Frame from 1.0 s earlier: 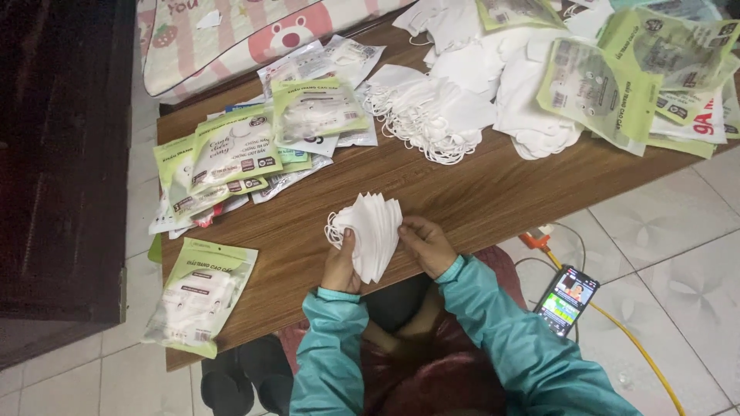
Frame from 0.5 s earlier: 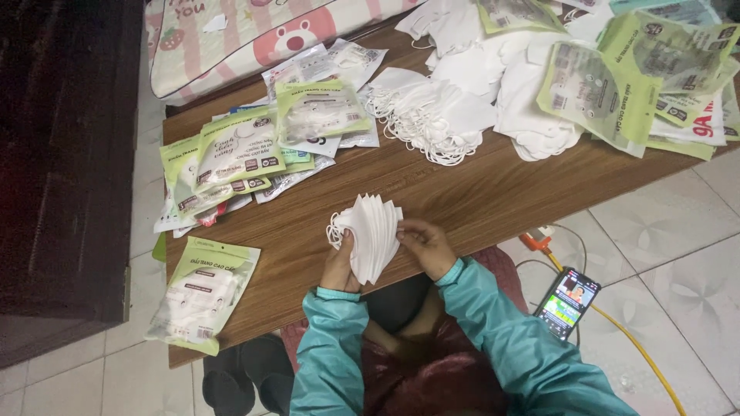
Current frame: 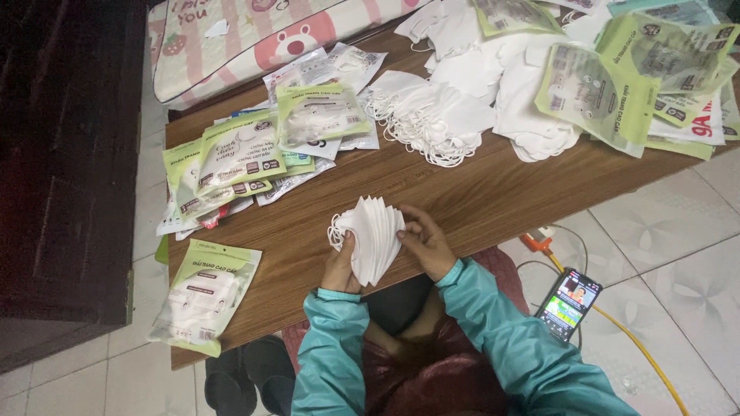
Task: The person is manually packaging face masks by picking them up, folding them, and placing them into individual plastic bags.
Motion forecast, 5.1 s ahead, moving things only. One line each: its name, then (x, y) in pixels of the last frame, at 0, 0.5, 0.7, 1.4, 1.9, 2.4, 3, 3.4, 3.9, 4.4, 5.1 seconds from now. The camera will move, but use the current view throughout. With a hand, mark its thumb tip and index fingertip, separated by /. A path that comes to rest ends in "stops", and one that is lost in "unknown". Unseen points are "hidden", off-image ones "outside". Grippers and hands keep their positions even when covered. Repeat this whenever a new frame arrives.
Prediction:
left hand: (351, 228)/(360, 226) (353, 227)/(363, 226) (353, 229)/(363, 227) (353, 229)/(364, 228) (355, 228)/(366, 226) (356, 227)/(368, 226) (356, 228)/(367, 227) (356, 229)/(366, 227) (358, 229)/(367, 228) (357, 228)/(365, 227) (388, 237)/(370, 228)
right hand: (400, 232)/(401, 208) (401, 229)/(395, 220) (399, 228)/(399, 204) (402, 227)/(400, 204) (403, 226)/(397, 211) (401, 239)/(401, 222) (402, 230)/(396, 212) (403, 230)/(401, 211) (400, 233)/(399, 215) (397, 236)/(393, 214) (395, 234)/(412, 195)

